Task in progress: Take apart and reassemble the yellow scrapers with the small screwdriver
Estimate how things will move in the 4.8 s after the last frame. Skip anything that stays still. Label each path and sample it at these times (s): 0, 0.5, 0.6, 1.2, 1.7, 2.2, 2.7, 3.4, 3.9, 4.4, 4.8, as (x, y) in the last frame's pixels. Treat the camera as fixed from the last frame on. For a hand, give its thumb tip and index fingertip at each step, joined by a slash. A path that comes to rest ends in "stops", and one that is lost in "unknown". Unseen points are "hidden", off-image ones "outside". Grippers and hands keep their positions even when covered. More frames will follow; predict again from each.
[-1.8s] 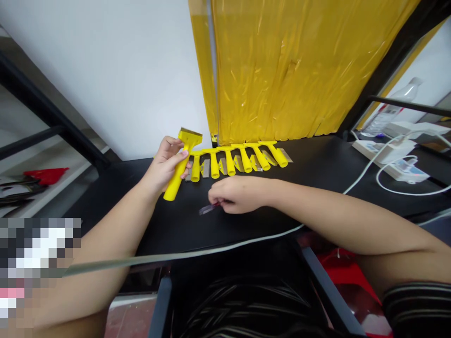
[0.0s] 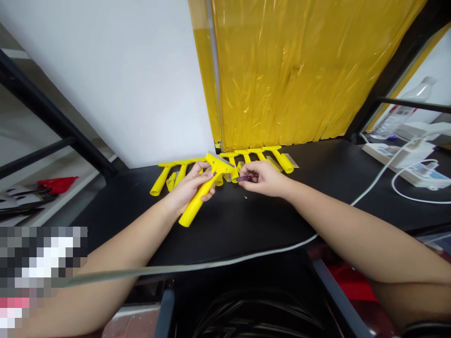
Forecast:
yellow scraper with blade: (202, 192) (207, 195) (207, 196) (206, 201) (204, 196) (202, 193) stops
small screwdriver: (247, 177) (243, 173) (244, 172) (247, 172) (252, 154) (249, 161) (248, 164) (244, 167) stops
left hand: (215, 175)/(209, 167) (222, 180)/(215, 172) (223, 181)/(215, 173) (225, 185)/(216, 176) (218, 179)/(210, 171) (213, 175)/(205, 166) stops
right hand: (241, 184)/(243, 183) (235, 180)/(238, 178) (235, 179)/(237, 177) (234, 186)/(245, 176) (245, 159)/(249, 158) (247, 164)/(251, 161) (245, 167)/(249, 166) (244, 167)/(246, 172) stops

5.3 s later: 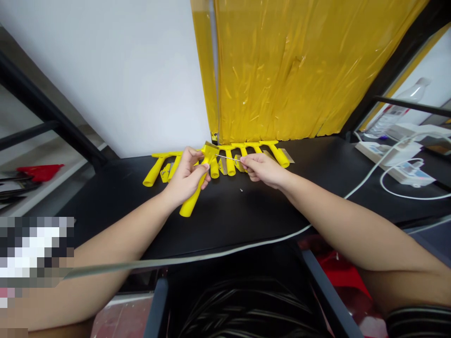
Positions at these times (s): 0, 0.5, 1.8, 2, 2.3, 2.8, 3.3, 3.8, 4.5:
yellow scraper with blade: (197, 183) (193, 179) (209, 200) (209, 199) (205, 192) (203, 190) stops
small screwdriver: (240, 161) (243, 181) (237, 161) (237, 157) (242, 160) stops
left hand: (212, 166)/(201, 160) (205, 162)/(195, 154) (233, 183)/(225, 174) (231, 181)/(224, 174) (220, 173)/(213, 166) (218, 170)/(209, 162) stops
right hand: (236, 159)/(247, 169) (248, 192)/(243, 191) (227, 177)/(241, 168) (228, 176)/(240, 166) (239, 168)/(242, 166) (239, 167)/(238, 167) (238, 167)/(238, 167) (238, 164)/(240, 162) (239, 162)/(242, 162)

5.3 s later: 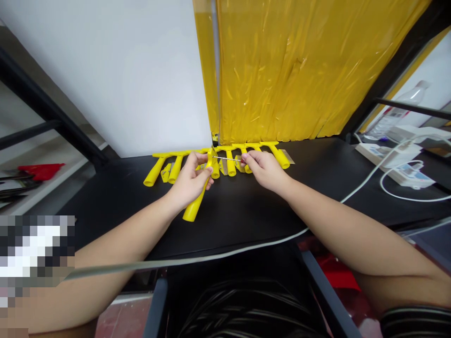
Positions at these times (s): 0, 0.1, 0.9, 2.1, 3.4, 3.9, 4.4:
small screwdriver: (241, 161) (240, 162) (238, 163) (237, 162) (236, 165) (231, 190) (230, 197)
left hand: (215, 170)/(207, 162) (215, 170)/(207, 162) (214, 170)/(206, 162) (214, 168)/(203, 163) (214, 170)/(204, 161) (210, 165)/(202, 157) (208, 162)/(202, 158)
right hand: (241, 155)/(243, 167) (239, 158)/(242, 165) (238, 161)/(242, 172) (236, 164)/(243, 169) (233, 163)/(248, 174) (232, 192)/(235, 196) (230, 194)/(232, 190)

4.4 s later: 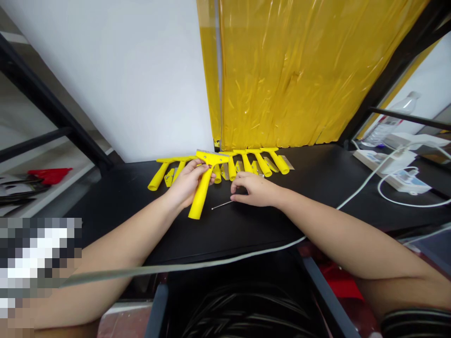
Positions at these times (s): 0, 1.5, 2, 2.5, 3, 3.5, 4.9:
yellow scraper with blade: (204, 184) (297, 156) (294, 159) stops
left hand: (210, 167)/(205, 164) (197, 170)/(198, 169) (197, 173)/(199, 172) stops
right hand: (232, 198)/(234, 195) (288, 153)/(294, 157) (287, 156)/(293, 158) (287, 157)/(293, 158) (287, 157)/(293, 158) (283, 152)/(286, 153) (277, 156)/(283, 158)

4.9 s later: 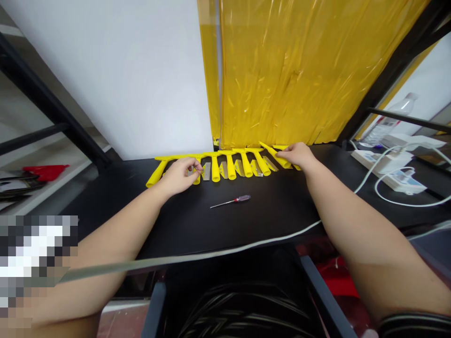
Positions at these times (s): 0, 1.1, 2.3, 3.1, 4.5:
yellow scraper handle: (278, 156) (273, 141) (211, 173) (211, 174) (214, 182)
metal scraper blade: (286, 162) (286, 162) hidden (291, 182) (242, 189)
yellow blade clamp plate: hidden (282, 161) hidden (286, 181) (240, 192)
left hand: (198, 173)/(199, 172) (206, 173)/(207, 172) (213, 164)/(211, 171) (214, 165)/(211, 173) (222, 197)/(215, 194)
right hand: (276, 156)/(282, 158) (274, 142)/(280, 145) unknown

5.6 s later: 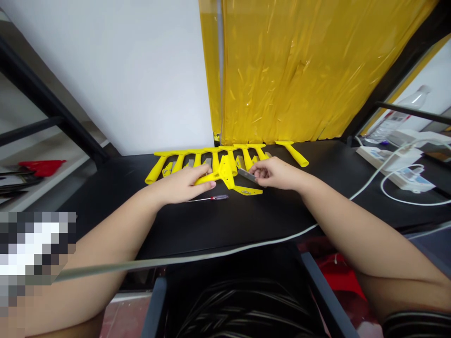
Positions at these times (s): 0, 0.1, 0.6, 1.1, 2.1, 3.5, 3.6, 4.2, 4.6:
yellow scraper handle: (210, 177) (213, 178) (217, 184) (221, 185) (228, 183) (231, 184) (231, 185) (231, 185) (222, 183)
metal scraper blade: (247, 176) (251, 173) (243, 173) (246, 186) (243, 183) (241, 188) (242, 188) (241, 188) (233, 181)
left hand: (214, 186)/(205, 184) (217, 185)/(208, 185) (220, 191)/(215, 187) (221, 193)/(218, 186) (222, 193)/(237, 189) (222, 195)/(238, 189) (222, 195)/(238, 190) (223, 195)/(238, 188) (216, 190)/(231, 180)
right hand: (258, 183)/(250, 178) (255, 180)/(250, 174) (250, 178)/(244, 173) (242, 180)/(246, 167) (237, 177)/(244, 163) (241, 185)/(239, 171) (241, 183)/(240, 172) (245, 179)/(245, 170) (257, 195)/(250, 186)

